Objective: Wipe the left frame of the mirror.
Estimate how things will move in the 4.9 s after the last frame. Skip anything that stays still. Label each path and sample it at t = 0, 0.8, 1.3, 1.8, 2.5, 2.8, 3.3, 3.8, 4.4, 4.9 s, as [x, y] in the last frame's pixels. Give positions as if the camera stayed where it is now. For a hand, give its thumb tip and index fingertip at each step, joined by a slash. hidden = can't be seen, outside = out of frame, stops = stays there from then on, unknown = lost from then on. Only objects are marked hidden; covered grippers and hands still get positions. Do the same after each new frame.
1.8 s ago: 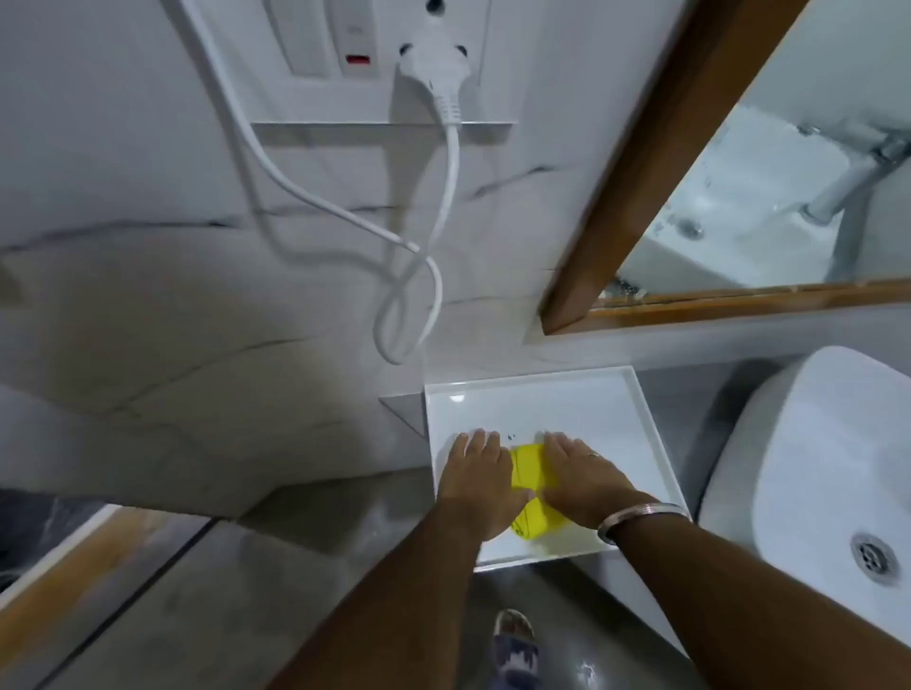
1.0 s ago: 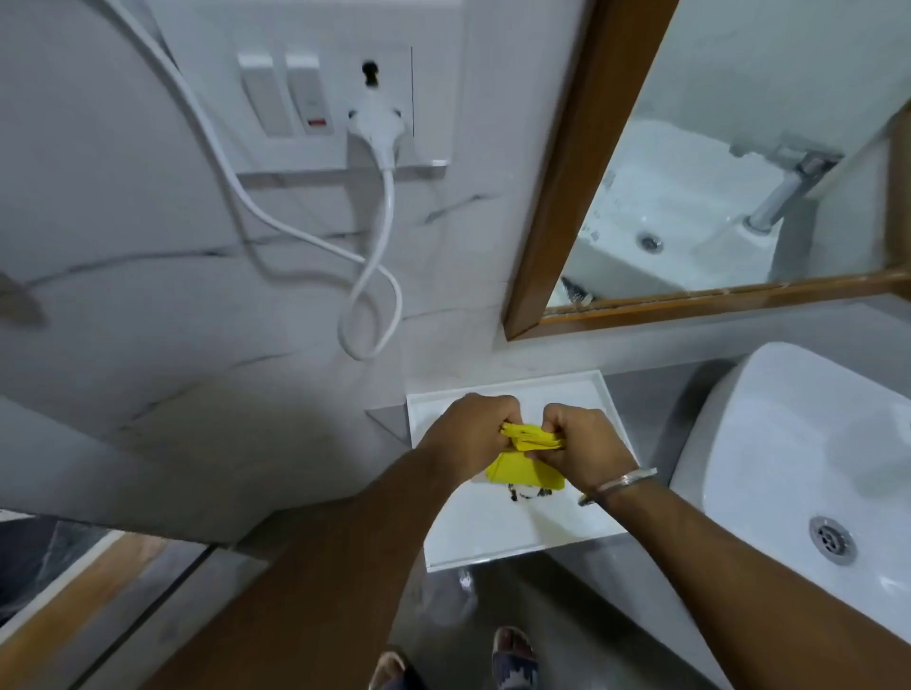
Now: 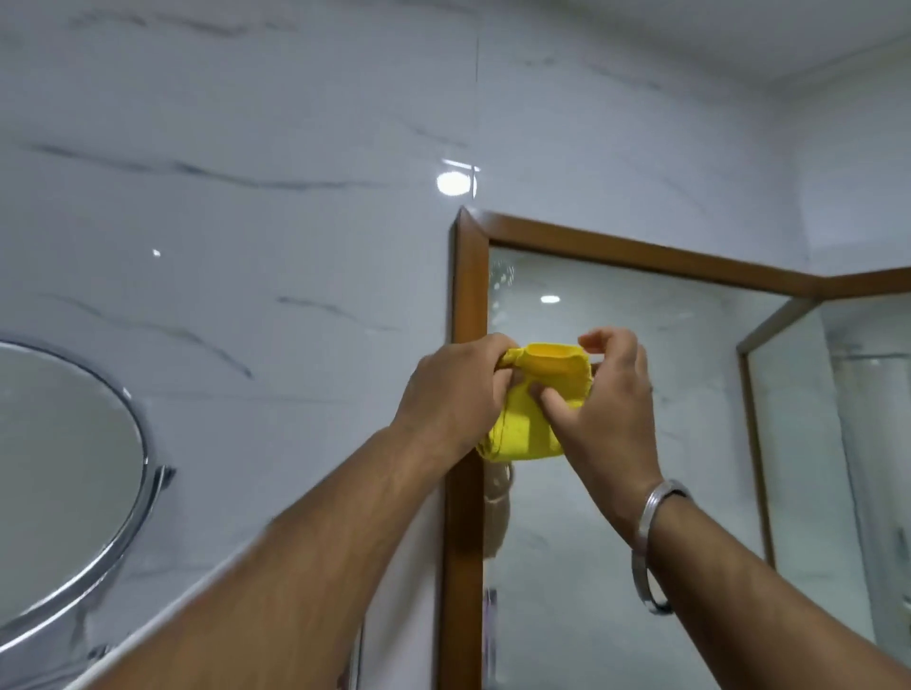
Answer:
yellow cloth: [537, 401] [490, 285] [477, 363] [491, 440] [497, 399] [495, 342] [516, 461] [499, 291] [497, 392] [495, 523]
left hand: [515, 365]/[518, 356] [444, 267]/[441, 216] [448, 271]/[444, 214] [443, 284]/[439, 219] [444, 310]/[434, 252] [444, 311]/[434, 251] [443, 310]/[434, 249] [442, 312]/[432, 254] [437, 370]/[432, 313] [437, 415]/[427, 354]
right hand: [541, 385]/[578, 343] [497, 293]/[514, 247] [473, 379]/[490, 316] [461, 475]/[487, 393] [495, 448]/[485, 377] [501, 369]/[494, 307] [527, 501]/[490, 427] [502, 319]/[494, 263] [494, 428]/[489, 357] [483, 575]/[486, 491]

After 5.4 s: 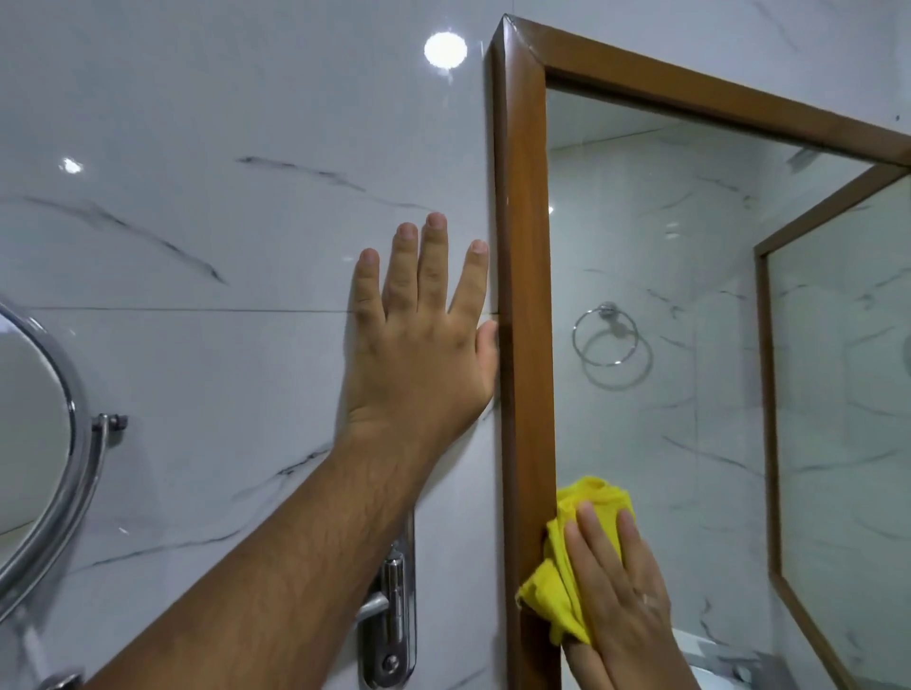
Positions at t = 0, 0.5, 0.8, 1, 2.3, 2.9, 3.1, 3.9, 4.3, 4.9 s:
yellow cloth: [574, 555] [571, 479] [564, 388] [566, 391] [577, 541] [587, 577] [585, 649] [578, 559] outside outside
left hand: [489, 322]/[471, 234] [489, 322]/[471, 236] [490, 319]/[471, 232] [488, 324]/[468, 238] [491, 446]/[476, 369] [522, 575]/[506, 498] [507, 653]/[489, 579] outside/[481, 620] stops
right hand: [565, 632]/[555, 516] [560, 550]/[571, 443] [552, 444]/[562, 348] [546, 451]/[567, 356] [551, 603]/[567, 512] [558, 634]/[567, 544] outside/[575, 613] [547, 605]/[570, 525] outside outside

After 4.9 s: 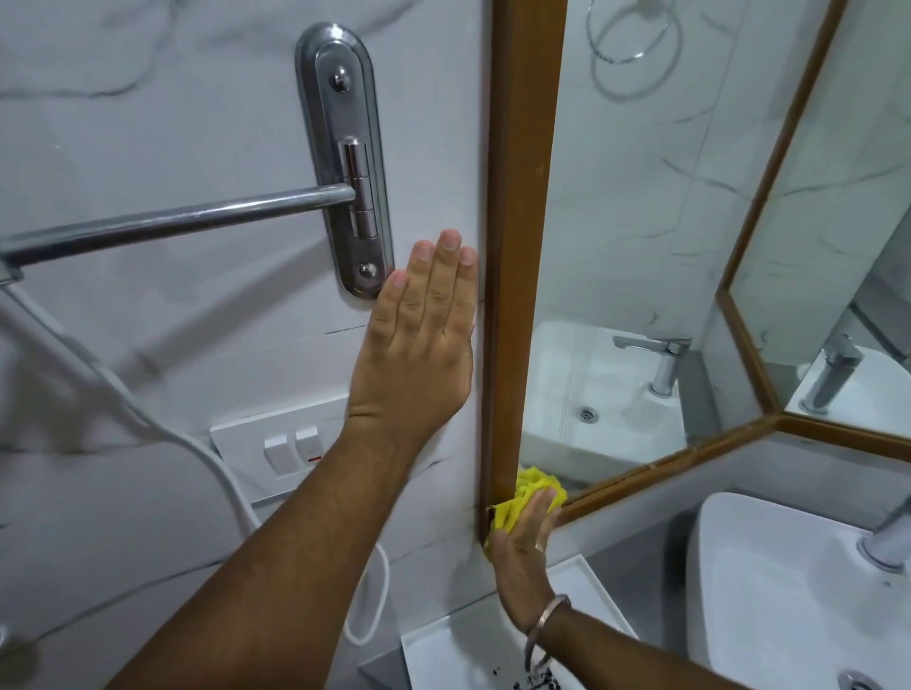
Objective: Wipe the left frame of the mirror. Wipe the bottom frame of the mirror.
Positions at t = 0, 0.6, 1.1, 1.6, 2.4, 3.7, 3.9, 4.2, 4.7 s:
yellow cloth: [522, 502] [607, 467] [580, 477] [607, 481] [595, 498] [586, 496] [589, 496] [613, 472] [706, 445]
left hand: [457, 317]/[459, 245] [463, 319]/[463, 249] [466, 318]/[461, 247] [467, 316]/[459, 245] [614, 301]/[646, 205] [641, 300]/[686, 202] [644, 302]/[689, 205] [642, 303]/[682, 207] [622, 290]/[661, 205]
right hand: [493, 526]/[542, 489] [622, 443]/[642, 460] [618, 444]/[604, 446] [673, 420]/[657, 445] [632, 445]/[630, 433] [583, 495]/[605, 461] [599, 484]/[621, 465] [628, 461]/[657, 446] [741, 413]/[731, 416]

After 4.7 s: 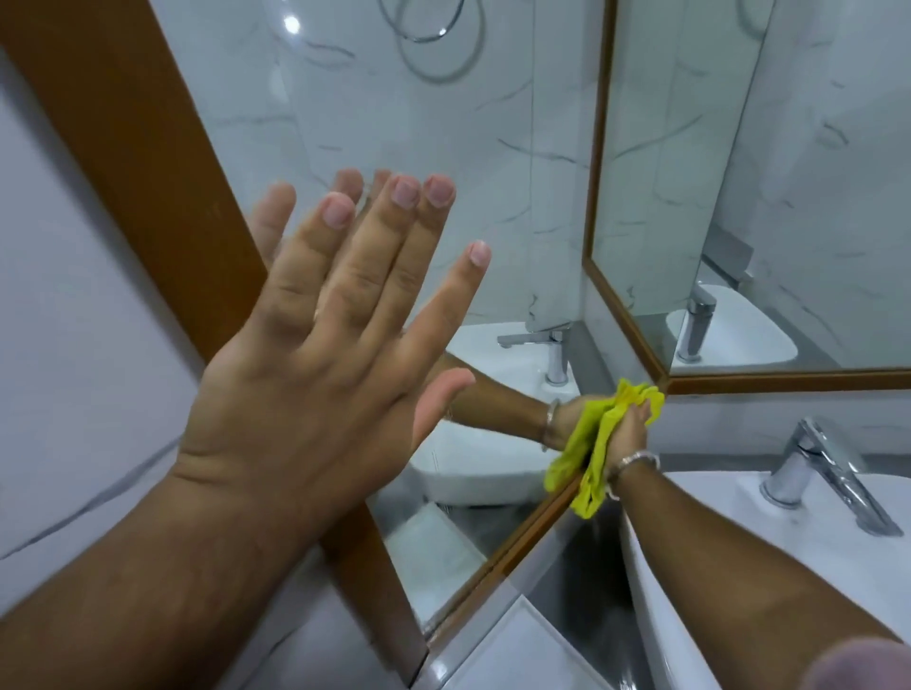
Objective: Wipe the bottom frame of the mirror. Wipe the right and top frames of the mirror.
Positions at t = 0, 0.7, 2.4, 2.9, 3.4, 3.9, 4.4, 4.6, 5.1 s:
yellow cloth: [612, 438] [598, 434] [601, 439] [642, 338] [690, 216] outside outside outside outside
left hand: [457, 351]/[470, 224] [549, 303]/[627, 149] unknown

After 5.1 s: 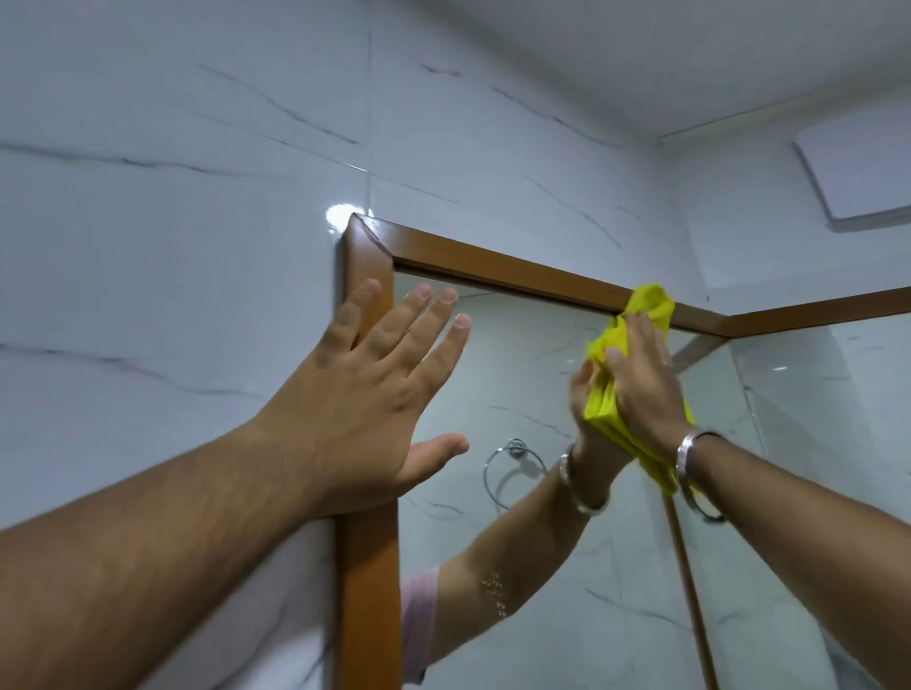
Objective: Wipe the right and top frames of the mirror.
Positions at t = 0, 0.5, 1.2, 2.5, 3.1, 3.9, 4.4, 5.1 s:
yellow cloth: [631, 381] [442, 347] [408, 518] [433, 436] outside outside outside outside
left hand: [465, 432]/[456, 317] [359, 533]/[340, 397] [348, 612]/[323, 489] [348, 619]/[318, 492] outside outside outside unknown
right hand: [609, 348]/[629, 312] [413, 363]/[415, 276] [393, 534]/[410, 427] [434, 462]/[415, 373] outside outside outside unknown

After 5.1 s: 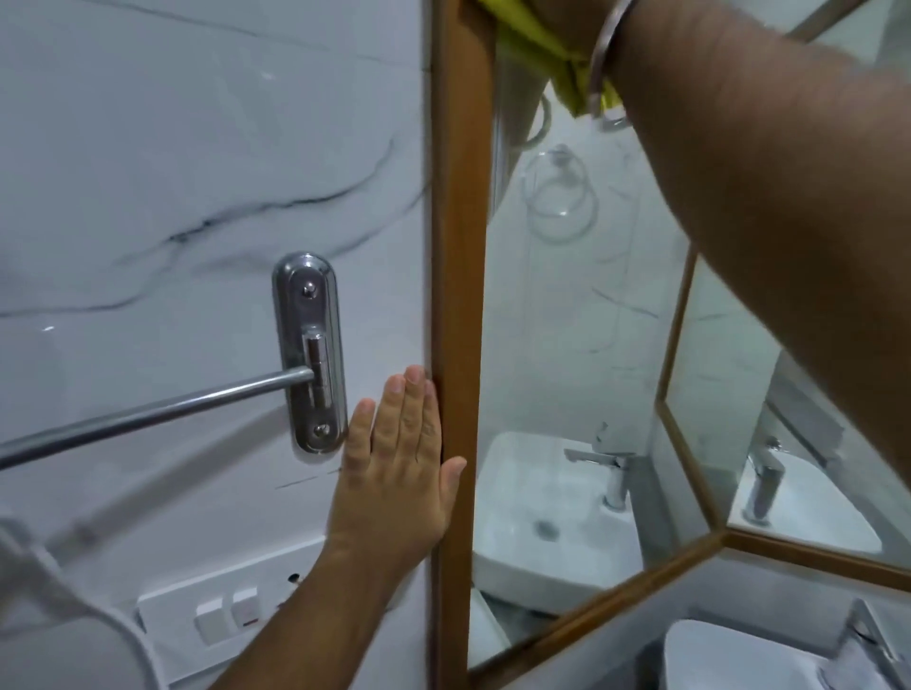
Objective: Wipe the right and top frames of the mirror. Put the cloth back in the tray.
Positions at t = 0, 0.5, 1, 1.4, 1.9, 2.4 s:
yellow cloth: [513, 445] [512, 401] [513, 669] outside outside outside

